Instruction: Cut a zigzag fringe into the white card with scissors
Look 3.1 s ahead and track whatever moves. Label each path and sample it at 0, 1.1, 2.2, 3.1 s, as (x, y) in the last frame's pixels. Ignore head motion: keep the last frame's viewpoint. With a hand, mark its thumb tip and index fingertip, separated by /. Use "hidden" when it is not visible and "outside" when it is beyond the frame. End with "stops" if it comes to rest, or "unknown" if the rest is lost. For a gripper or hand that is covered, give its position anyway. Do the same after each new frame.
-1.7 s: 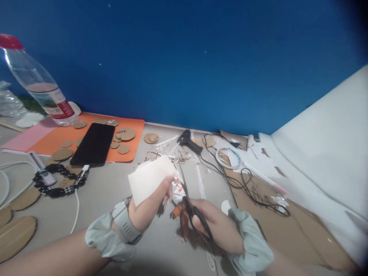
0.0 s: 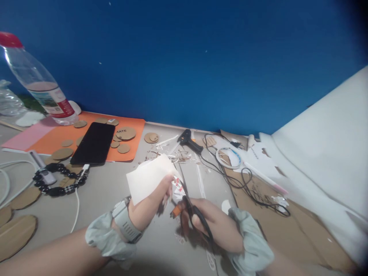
left hand: (168, 178)/(165, 200) (165, 169)/(165, 193) (170, 175)/(166, 195) (170, 175)/(169, 200)

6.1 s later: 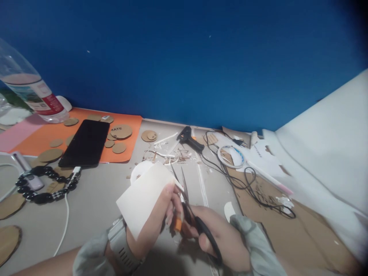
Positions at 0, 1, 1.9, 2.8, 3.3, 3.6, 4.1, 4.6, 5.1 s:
black and orange scissors: hidden (187, 211) (186, 210) (186, 209) (187, 209) (186, 208) (187, 205) (211, 194) (208, 184)
white card with red printed back: (145, 197) (144, 190) (143, 189) (142, 189) (142, 189) (142, 189) (141, 189) (129, 177) (132, 175)
left hand: (176, 179)/(179, 203) (171, 177)/(177, 205) (170, 176)/(175, 199) (169, 175)/(175, 194) (169, 176)/(176, 196) (170, 176)/(176, 199) (171, 176)/(176, 194) (156, 168)/(161, 184) (159, 167)/(163, 184)

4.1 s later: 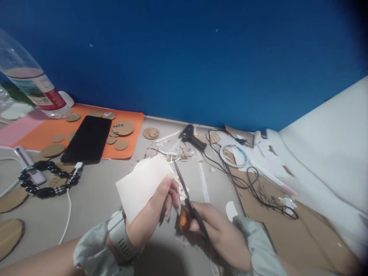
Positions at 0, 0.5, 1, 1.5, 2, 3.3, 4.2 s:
black and orange scissors: (189, 203) (214, 193) (210, 183) (183, 176) (180, 176) (181, 175) (256, 134)
white card with red printed back: (143, 186) (131, 174) (134, 172) (132, 168) (133, 168) (135, 168) (138, 168)
left hand: (173, 173)/(177, 192) (158, 165)/(163, 181) (161, 164)/(165, 181) (156, 158)/(163, 175) (156, 158)/(162, 178) (156, 161)/(163, 181) (160, 161)/(164, 180)
right hand: (183, 219)/(184, 230) (214, 212)/(195, 213) (193, 190)/(195, 190) (189, 185)/(188, 186) (189, 186)/(190, 187) (190, 186)/(191, 187) (224, 146)/(224, 144)

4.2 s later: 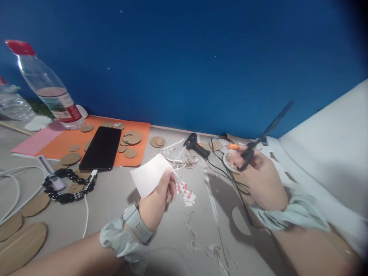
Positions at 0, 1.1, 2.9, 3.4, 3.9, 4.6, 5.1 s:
black and orange scissors: (256, 143) (232, 172) (193, 203) (192, 201) (192, 200) (192, 199) (190, 197)
white card with red printed back: (151, 175) (200, 173) (195, 160) (195, 161) (194, 161) (195, 162) (194, 165)
left hand: (171, 168)/(174, 186) (188, 191)/(192, 206) (183, 182)/(184, 196) (183, 183)/(185, 197) (182, 183)/(184, 198) (181, 182)/(181, 196) (180, 181)/(181, 195)
right hand: (228, 154)/(228, 152) (204, 179)/(212, 189) (189, 215)/(188, 223) (194, 212)/(188, 223) (193, 214)/(187, 226) (203, 212)/(187, 228) (196, 210)/(185, 229)

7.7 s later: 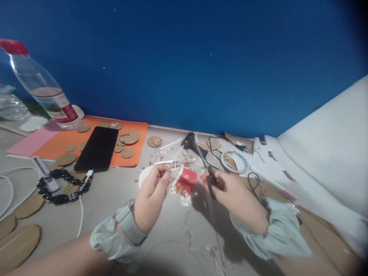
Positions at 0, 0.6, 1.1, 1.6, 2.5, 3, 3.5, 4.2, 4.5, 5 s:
black and orange scissors: (207, 170) (209, 171) (236, 166) (206, 168) (195, 176) (205, 169) (208, 166) (178, 181) stops
white card with red printed back: (185, 181) (191, 173) (196, 169) (162, 161) (164, 161) (176, 175) (119, 226) stops
left hand: (166, 173)/(170, 175) (173, 176)/(177, 177) (166, 173)/(170, 172) (153, 161)/(158, 156) (155, 160)/(162, 158) (168, 158)/(175, 153) (149, 189)/(150, 191) (175, 226)/(178, 198) (175, 226)/(179, 199) (179, 216)/(177, 191)
right hand: (205, 183)/(203, 183) (196, 179)/(199, 174) (206, 170)/(212, 172) (200, 170)/(195, 179) (190, 183)/(190, 190) (196, 177)/(195, 178) (200, 177)/(197, 176) (187, 189)/(187, 188) (185, 190)/(186, 190) (189, 188)/(189, 188)

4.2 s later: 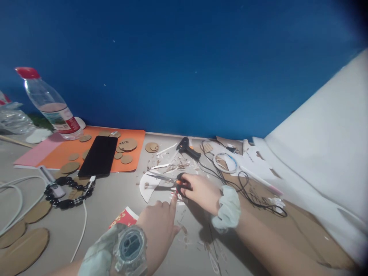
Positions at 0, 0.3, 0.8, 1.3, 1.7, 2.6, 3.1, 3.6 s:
left hand: (172, 224)/(174, 199) (172, 224)/(175, 200) (175, 214)/(174, 192) (179, 226)/(175, 199) (180, 226)/(174, 199) (179, 223)/(173, 191) (181, 225)/(172, 193) (171, 203)/(171, 197)

